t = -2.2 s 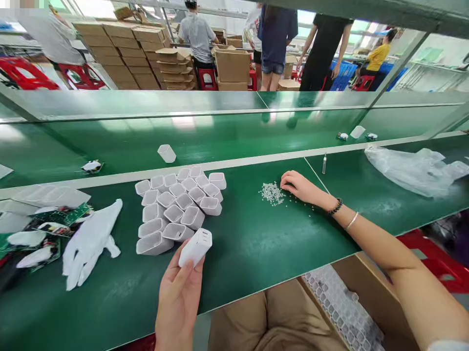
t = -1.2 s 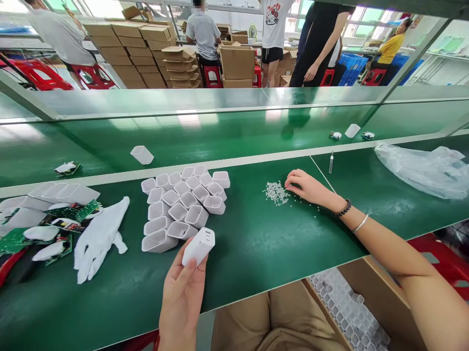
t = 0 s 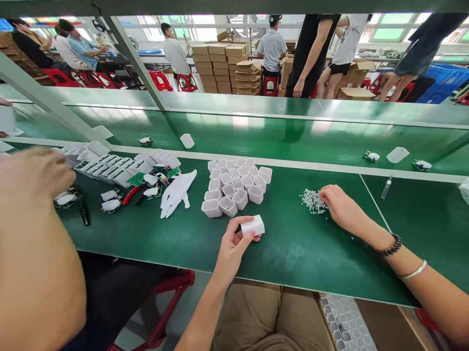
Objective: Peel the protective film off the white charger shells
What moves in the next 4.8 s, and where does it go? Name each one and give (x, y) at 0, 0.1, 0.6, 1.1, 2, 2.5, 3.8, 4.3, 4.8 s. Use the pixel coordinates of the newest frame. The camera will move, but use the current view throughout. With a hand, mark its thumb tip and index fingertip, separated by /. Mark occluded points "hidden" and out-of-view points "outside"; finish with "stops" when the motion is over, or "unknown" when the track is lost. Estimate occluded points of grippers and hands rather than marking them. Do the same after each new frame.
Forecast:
white charger shell: (253, 227) (254, 229) (257, 230) (256, 228) (257, 228) (263, 229) (267, 223) (270, 226) (274, 230)
left hand: (255, 228)/(254, 220) (259, 232)/(256, 225) (268, 234)/(259, 226) (270, 230)/(261, 224) (268, 232)/(258, 228) (273, 237)/(265, 233) (277, 225)/(271, 219) (279, 232)/(278, 225) (277, 240)/(283, 225)
right hand: (326, 199)/(322, 205) (315, 205)/(313, 210) (271, 225)/(269, 231) (271, 229)/(269, 233) (274, 233)/(268, 232) (288, 239)/(276, 236) (282, 222)/(281, 226) (283, 228)/(286, 234) (285, 230)/(288, 236)

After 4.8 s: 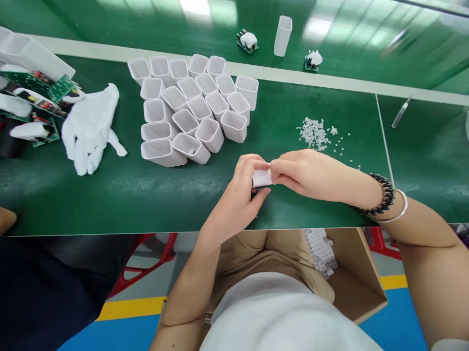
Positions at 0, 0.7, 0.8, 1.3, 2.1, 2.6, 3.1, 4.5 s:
white charger shell: (262, 177) (264, 177) (263, 177) (265, 180) (263, 183) (263, 182) (263, 183) (267, 196)
left hand: (267, 189)/(275, 172) (265, 187)/(276, 176) (266, 187)/(275, 177) (269, 190)/(270, 179) (268, 194)/(267, 184) stops
right hand: (277, 176)/(280, 184) (271, 179)/(271, 178) (272, 180)/(273, 180) (277, 186)/(282, 189) (278, 194)/(283, 201) (279, 193)/(281, 200) (279, 193)/(281, 201) (272, 191)/(278, 194)

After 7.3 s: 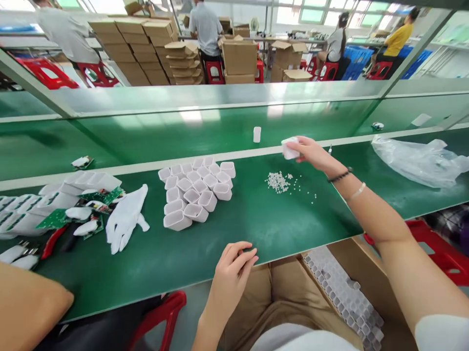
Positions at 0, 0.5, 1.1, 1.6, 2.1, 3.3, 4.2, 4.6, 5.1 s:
white charger shell: (291, 148) (303, 138) (318, 124) stops
white charger shell: (223, 191) (223, 191) (223, 191) (223, 191) hidden (242, 222) (244, 223) (242, 226) (241, 226)
right hand: (286, 144)/(288, 147) (311, 123)/(318, 115) (301, 168)/(299, 168) (299, 175)/(301, 176) (302, 170)/(303, 167) (251, 217)/(251, 217) (256, 217)/(244, 222) (256, 222)/(240, 223) (255, 223)/(241, 223)

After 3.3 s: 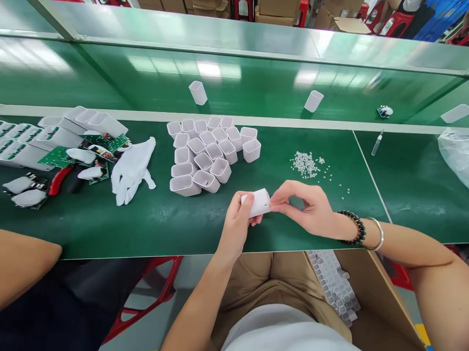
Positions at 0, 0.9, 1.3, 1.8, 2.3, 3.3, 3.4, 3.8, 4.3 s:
white charger shell: (256, 203) (259, 205) (257, 208) (255, 208) (257, 208) (258, 209) (260, 208) (266, 206) (267, 204)
left hand: (252, 193)/(256, 202) (263, 198)/(261, 196) (271, 211)/(258, 200) (268, 208)/(256, 200) (269, 210)/(257, 199) (272, 213)/(262, 202) (273, 213)/(264, 203) (275, 213)/(269, 204) (274, 214)/(269, 204)
right hand: (274, 205)/(274, 206) (279, 205)/(265, 209) (279, 211)/(261, 211) (276, 212)/(261, 211) (268, 203)/(275, 213) (268, 218)/(276, 217) (270, 220)/(278, 218) (277, 217)/(281, 219) (277, 215)/(280, 218)

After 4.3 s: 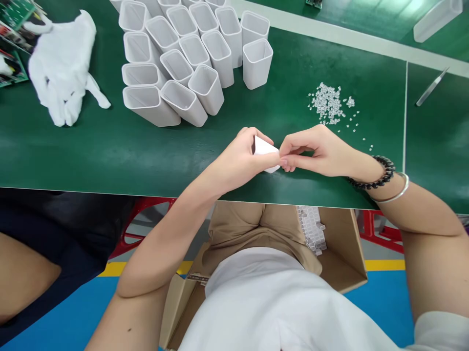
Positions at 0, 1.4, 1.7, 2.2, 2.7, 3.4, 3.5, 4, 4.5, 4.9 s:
white charger shell: (267, 153) (260, 148) (263, 136) (266, 130) hidden hidden hidden hidden outside outside
left hand: (276, 163)/(271, 150) (276, 166)/(271, 150) (280, 160)/(271, 151) (282, 158)/(272, 151) (284, 167)/(274, 140) (291, 187)/(295, 162) (289, 189)/(292, 167) (305, 174)/(291, 142) unknown
right hand: (280, 163)/(283, 168) (280, 163)/(284, 169) (280, 163)/(282, 169) (284, 160)/(287, 169) (299, 164)/(294, 173) (317, 193)/(308, 203) (318, 198)/(307, 208) (315, 190)/(320, 154) outside (421, 25)/outside

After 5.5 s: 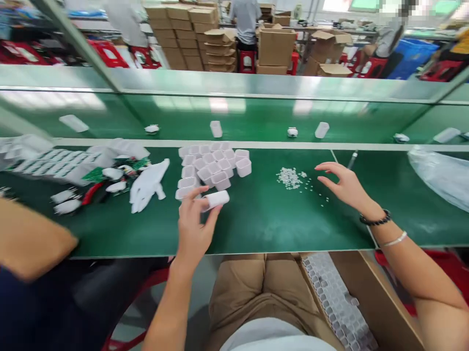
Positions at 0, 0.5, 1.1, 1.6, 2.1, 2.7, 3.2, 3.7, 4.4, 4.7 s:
white charger shell: (216, 200) (233, 215) (262, 217) (262, 217) (263, 219) (264, 219) (265, 223) (265, 222) (265, 236) (265, 239)
left hand: (218, 206)/(213, 210) (233, 206)/(224, 199) (274, 220)/(263, 210) (278, 227)/(264, 213) (277, 226)/(264, 215) (279, 227)/(267, 216) (279, 231)/(267, 219) (275, 230)/(270, 213) (279, 247)/(273, 223) (275, 247)/(274, 225)
right hand: (321, 177)/(316, 171) (313, 184)/(312, 187) (284, 211)/(282, 214) (279, 217)/(275, 220) (277, 219)/(277, 223) (279, 222)/(279, 225) (279, 224)/(280, 227) (276, 227)/(281, 231) (287, 241)/(287, 252) (289, 245)/(287, 255)

